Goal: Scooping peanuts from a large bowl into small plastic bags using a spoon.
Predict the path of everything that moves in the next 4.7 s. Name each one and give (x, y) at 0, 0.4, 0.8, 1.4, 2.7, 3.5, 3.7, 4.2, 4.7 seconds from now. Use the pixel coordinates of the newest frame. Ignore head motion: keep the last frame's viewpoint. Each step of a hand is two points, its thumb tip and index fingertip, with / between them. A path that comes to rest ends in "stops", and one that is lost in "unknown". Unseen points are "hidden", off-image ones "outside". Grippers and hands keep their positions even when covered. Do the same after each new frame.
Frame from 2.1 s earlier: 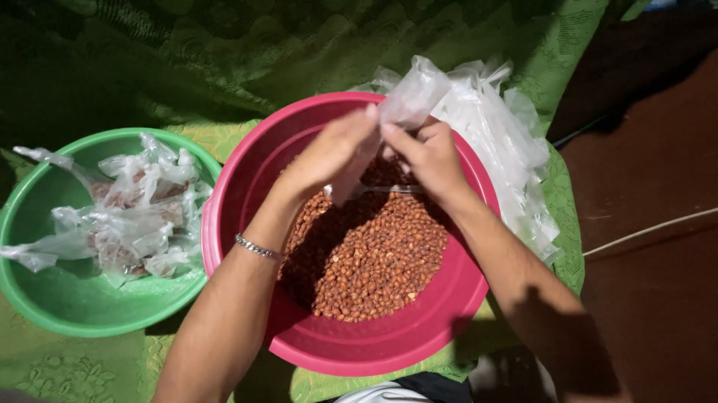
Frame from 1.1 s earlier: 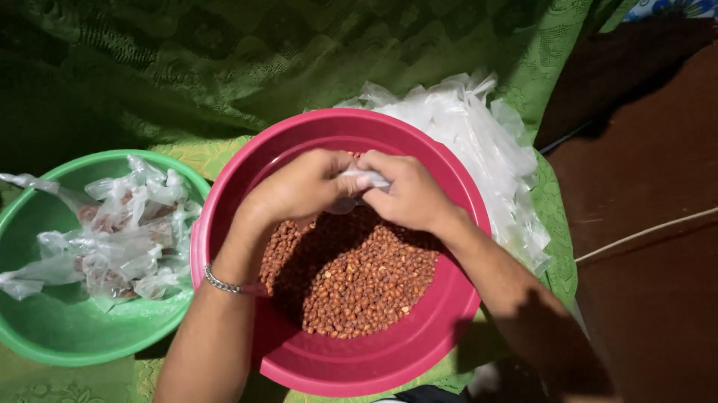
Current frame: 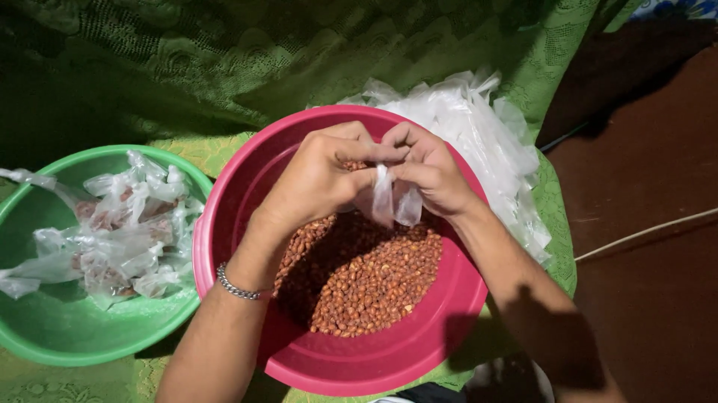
small clear plastic peanut bag: (385, 199) (386, 207) (387, 196) (375, 162) (369, 169) (394, 169) (392, 171) (383, 170) (373, 158)
left hand: (385, 182)/(397, 164) (388, 193)/(407, 184) (367, 195)/(360, 192) (361, 153)/(359, 159) (363, 149)/(367, 147) (379, 157)/(387, 136) (377, 157)/(381, 145) (350, 133)/(350, 129) (364, 147)/(367, 139)
right hand: (388, 167)/(386, 146) (386, 162)/(381, 156) (367, 168)/(363, 163) (372, 158)/(365, 150) (366, 156)/(358, 132) (386, 152)/(388, 149) (386, 153)/(387, 157) (376, 166)/(379, 167) (375, 160)/(380, 153)

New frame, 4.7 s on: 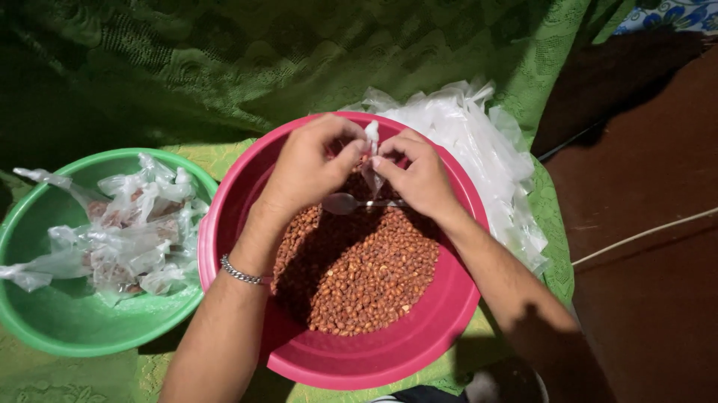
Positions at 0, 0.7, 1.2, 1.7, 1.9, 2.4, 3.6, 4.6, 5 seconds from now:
small clear plastic peanut bag: (371, 160) (198, 168) hidden hidden hidden hidden hidden hidden hidden
small clear plastic peanut bag: hidden hidden hidden hidden (499, 137) (496, 130) (440, 137) (388, 132) (359, 165)
left hand: (362, 150)/(365, 142) (364, 216)/(353, 210) (352, 211)/(346, 200) (360, 192)/(359, 182) (361, 190)/(358, 182) (362, 190)/(359, 183) (381, 169)/(375, 123) (369, 224)/(376, 217) (341, 134)/(337, 130)
right hand: (374, 163)/(378, 156) (201, 183)/(196, 165) (333, 144)/(329, 135) (515, 147)/(517, 142) (511, 159)/(516, 150) (521, 141)/(519, 139) (449, 102)/(451, 99) (379, 116)/(372, 117) (347, 152)/(345, 152)

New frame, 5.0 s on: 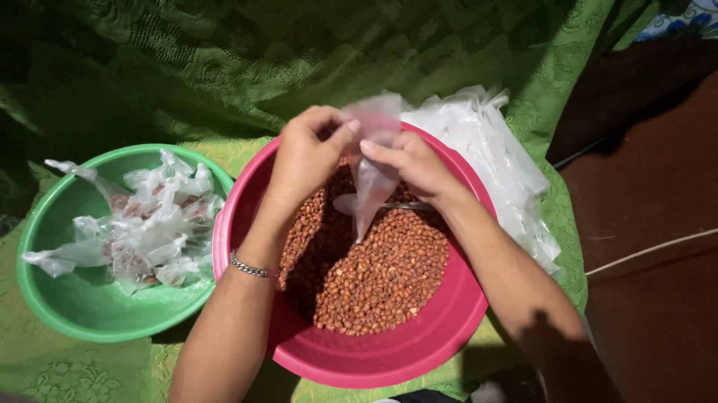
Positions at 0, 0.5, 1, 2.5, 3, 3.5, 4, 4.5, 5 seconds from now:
small clear plastic peanut bag: (374, 162) (335, 137) (331, 133) (326, 166) (341, 173) (352, 168) (335, 154) (342, 143) (331, 134)
metal spoon: (379, 205) (372, 202) (372, 164) (406, 167) (440, 155) (419, 153) (406, 108) (400, 61) (376, 165)
left hand: (357, 131)/(354, 127) (319, 85)/(321, 79) (311, 83)/(314, 84) (348, 127)/(342, 123) (377, 153)/(373, 146) (384, 150)/(383, 141) (353, 107)/(356, 106) (342, 101)/(345, 99) (326, 91)/(328, 87)
right hand: (362, 149)/(360, 149) (394, 201)/(393, 203) (392, 170)/(388, 167) (433, 169)/(439, 167) (467, 152)/(478, 152) (444, 145)/(457, 150) (436, 103)/(450, 102) (425, 75)/(437, 86) (389, 165)/(402, 170)

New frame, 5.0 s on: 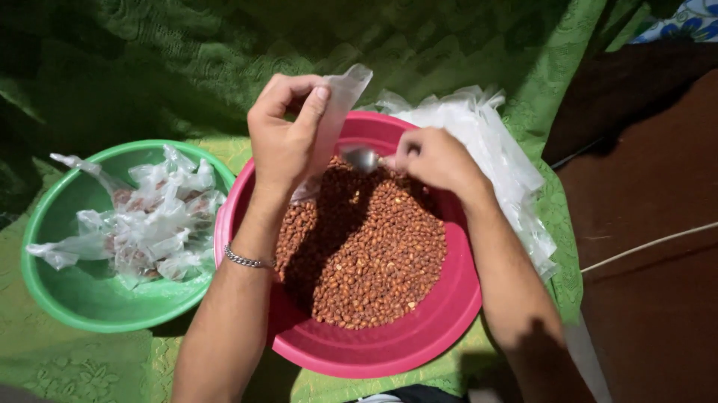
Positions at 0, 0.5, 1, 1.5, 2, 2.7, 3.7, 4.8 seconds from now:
small clear plastic peanut bag: (329, 132) (340, 132) (337, 134) (346, 138) (361, 138) (370, 138) (357, 141) (351, 134)
metal spoon: (372, 161) (364, 186) (343, 234) (380, 206) (450, 126) (445, 115) (438, 117) (370, 202)
left hand: (323, 89)/(325, 86) (331, 92)/(333, 87) (343, 100)/(339, 100) (354, 111)/(354, 106) (365, 116)/(366, 116) (374, 119)/(374, 116) (354, 104)/(354, 101) (345, 100)/(343, 97)
right hand: (386, 164)/(398, 168) (380, 182)/(393, 186) (359, 223)/(370, 220) (410, 207)/(421, 208) (484, 126)/(507, 135) (468, 113)/(495, 122) (462, 124)/(475, 130) (391, 204)/(404, 199)

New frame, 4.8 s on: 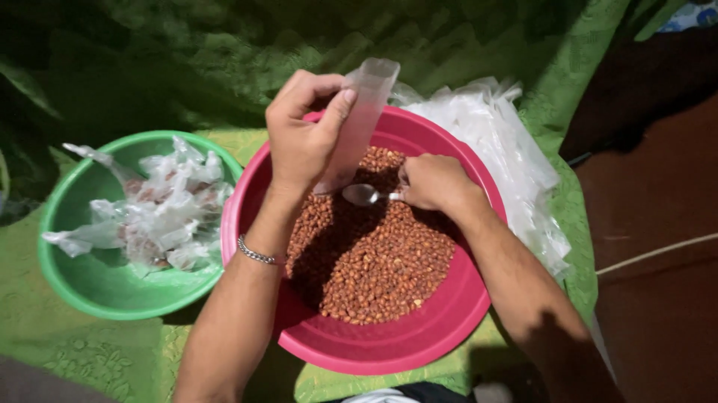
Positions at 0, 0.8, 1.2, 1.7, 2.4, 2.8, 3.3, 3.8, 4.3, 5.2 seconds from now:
small clear plastic peanut bag: (357, 127) (399, 123) (389, 113) (380, 148) (374, 168) (370, 178) (358, 179) (357, 144) (354, 127) (387, 160)
left hand: (350, 90)/(348, 87) (389, 117)/(400, 139) (373, 121)/(364, 140) (367, 127)/(367, 149) (394, 144)/(399, 133) (379, 166)/(378, 161) (374, 167)/(365, 173) (374, 132)/(372, 134) (370, 131)/(370, 125) (378, 125)/(391, 125)
right hand: (398, 198)/(411, 193) (407, 119)/(401, 132) (427, 108)/(483, 59) (380, 158)/(379, 123) (390, 148)/(386, 133) (389, 144)/(383, 137) (380, 145)/(373, 139) (366, 156)/(357, 154) (372, 143)/(363, 136) (391, 134)/(390, 137)

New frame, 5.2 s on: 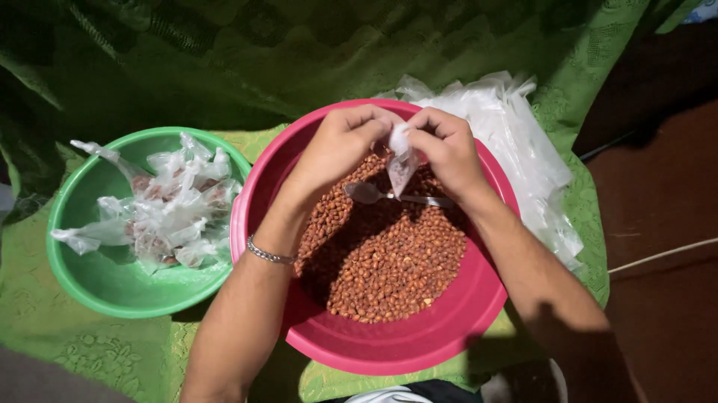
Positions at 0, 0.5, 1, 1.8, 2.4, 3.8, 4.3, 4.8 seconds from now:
small clear plastic peanut bag: (401, 160) (420, 165) (410, 155) (377, 137) (94, 161) (119, 201) stops
left hand: (391, 123)/(405, 124) (411, 143)/(415, 128) (397, 131)/(396, 116) (348, 95)/(350, 91) (35, 151)/(30, 141) (383, 137)/(385, 124) stops
right hand: (404, 133)/(403, 135) (414, 137)/(418, 142) (407, 141)/(411, 147) (395, 131)/(393, 140) (385, 154)/(391, 156) (405, 207)/(405, 200) (411, 198)/(414, 192) (420, 84)/(419, 78)

